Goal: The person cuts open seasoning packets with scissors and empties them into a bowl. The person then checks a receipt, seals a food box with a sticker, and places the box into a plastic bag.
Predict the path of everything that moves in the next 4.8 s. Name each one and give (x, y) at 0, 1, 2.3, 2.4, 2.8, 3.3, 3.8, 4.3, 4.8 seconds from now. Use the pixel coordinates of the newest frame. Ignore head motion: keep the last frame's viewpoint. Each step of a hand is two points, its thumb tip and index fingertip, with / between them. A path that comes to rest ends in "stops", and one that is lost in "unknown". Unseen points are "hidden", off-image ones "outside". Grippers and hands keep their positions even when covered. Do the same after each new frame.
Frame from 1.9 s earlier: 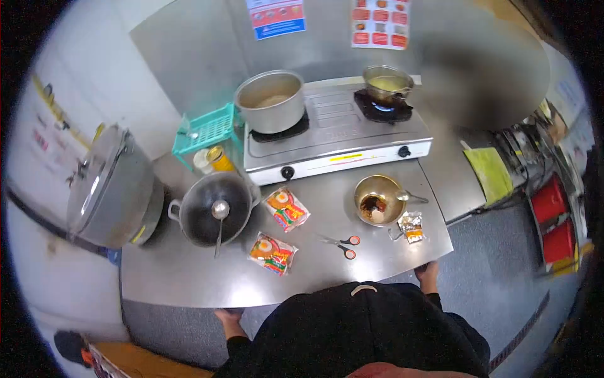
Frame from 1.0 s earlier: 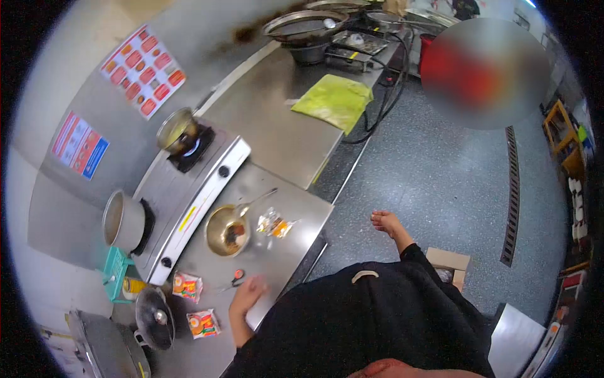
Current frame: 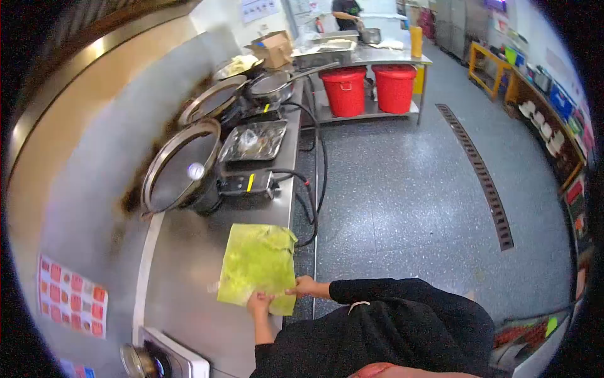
left hand: (274, 298)/(263, 296) (518, 136)/(517, 128) unknown
right hand: (284, 290)/(289, 290) (555, 180)/(553, 182) unknown

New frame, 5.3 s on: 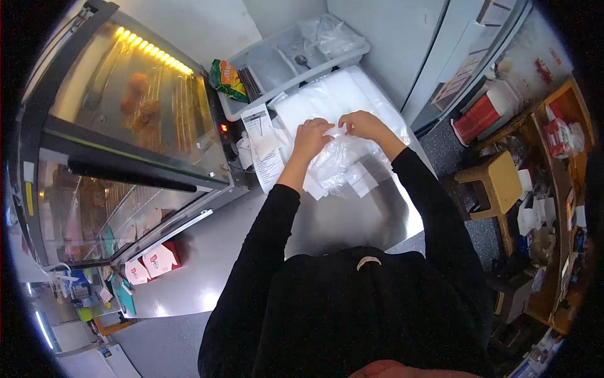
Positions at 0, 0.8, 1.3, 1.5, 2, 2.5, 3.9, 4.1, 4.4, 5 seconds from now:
left hand: (330, 138)/(332, 126) (336, 136)/(330, 114) (333, 136)/(330, 117) (331, 144)/(332, 133) (332, 139)/(331, 138) (330, 134)/(332, 135) (327, 137)/(336, 138) (330, 141)/(332, 142) (324, 136)/(320, 141) (327, 138)/(321, 142)
right hand: (347, 134)/(344, 127) (337, 136)/(343, 136) (346, 140)/(349, 140) (345, 137)/(350, 137) (343, 142)/(345, 142) (343, 139)/(341, 135) (343, 139)/(345, 137) (342, 140)/(348, 138) (343, 135)/(355, 137) (344, 135)/(353, 133)

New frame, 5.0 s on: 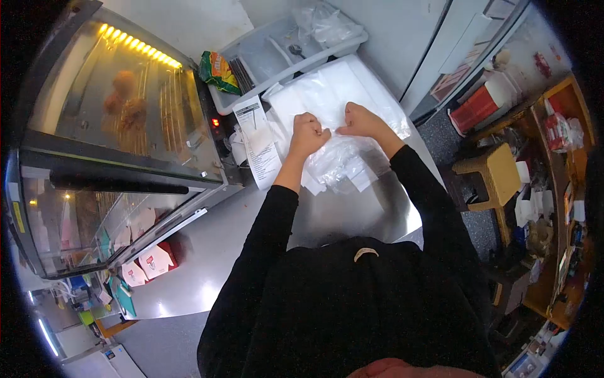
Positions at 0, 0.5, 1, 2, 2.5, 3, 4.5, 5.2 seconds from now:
clear plastic carrier bag: hidden hidden (329, 132) (418, 223) (340, 244) (317, 263) (278, 287) (328, 360)
left hand: (324, 131)/(318, 135) (324, 141)/(319, 140) (335, 142)/(326, 118) (349, 210)/(352, 196) (257, 251)/(291, 243) (255, 250)/(256, 240) (241, 269)/(235, 266) (246, 298)/(239, 291)
right hand: (342, 128)/(352, 125) (343, 140)/(345, 128) (334, 125)/(333, 124) (525, 209)/(509, 205) (398, 225)/(393, 227) (376, 248)/(370, 251) (312, 298)/(306, 302) (334, 357)/(356, 357)

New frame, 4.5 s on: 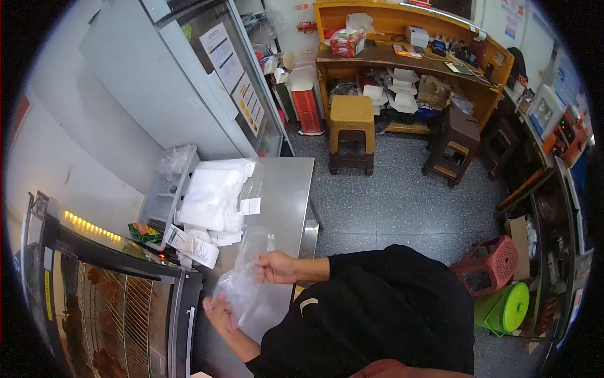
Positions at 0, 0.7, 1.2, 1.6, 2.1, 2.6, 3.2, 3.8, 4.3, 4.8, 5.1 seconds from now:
clear plastic carrier bag: (241, 282) (246, 239) (254, 268) (259, 287) (257, 279) (247, 243) (220, 221) (247, 249) (248, 253) stops
left hand: (219, 299)/(215, 301) (228, 305)/(218, 301) (228, 296)/(223, 289) (217, 307)/(218, 299) (234, 324)/(221, 302) (206, 284)/(202, 272) (215, 256)/(201, 257) (243, 287)/(220, 282) (242, 290)/(229, 282) (237, 286)/(218, 287) (245, 288)/(217, 288)
right hand: (252, 258)/(254, 266) (234, 227)/(232, 208) (257, 223)/(251, 215) (281, 240)/(276, 238) (270, 224)/(261, 221) (263, 178)/(236, 179) (230, 194)/(208, 169) (254, 215)/(241, 214) (163, 189)/(162, 186) (148, 167)/(147, 166) (147, 159)/(143, 157)

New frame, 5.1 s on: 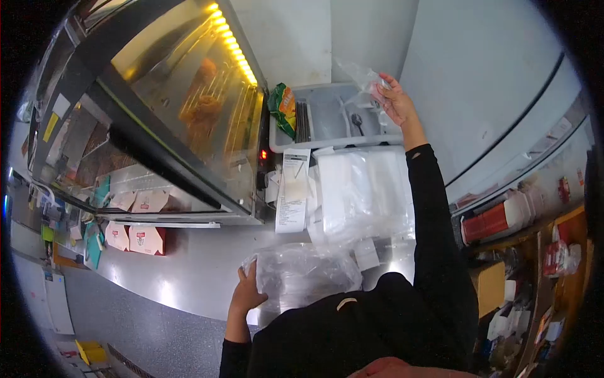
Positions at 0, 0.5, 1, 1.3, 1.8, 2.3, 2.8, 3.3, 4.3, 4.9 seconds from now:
clear plastic carrier bag: (304, 274) (309, 276) (309, 276) (309, 276) (309, 276) (309, 276) (309, 276) (280, 265) (273, 268) (282, 263)
clear disposable plastic glove: (364, 85) (285, 207) (272, 241) (286, 255) (274, 247) (278, 223) (328, 246) hidden hidden hidden
clear disposable plastic glove: hidden hidden hidden (380, 97) (378, 85) (336, 149) (333, 250) hidden hidden hidden
left hand: (264, 296)/(252, 261) (280, 266)/(272, 247) (273, 261)/(272, 259) (272, 269)/(270, 267) (266, 269)/(264, 267) (276, 245)/(275, 234) (266, 289)/(262, 275) (245, 284)/(237, 261) (234, 275)/(226, 246) (242, 281)/(232, 246)
right hand: (381, 86)/(379, 76) (320, 225)/(307, 210) (370, 149)/(368, 145) (371, 105)/(372, 101) (381, 72)/(382, 70) (357, 173)/(350, 154) (317, 276)/(315, 262) (319, 268)/(312, 257) (286, 277)/(267, 267) (286, 284)/(282, 275)

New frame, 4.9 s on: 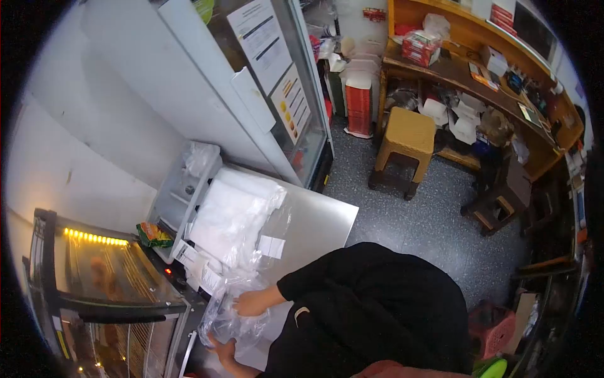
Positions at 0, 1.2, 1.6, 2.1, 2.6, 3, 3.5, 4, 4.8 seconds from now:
clear plastic carrier bag: (236, 310) (228, 321) stops
left hand: (234, 343)/(207, 332) outside outside outside unknown

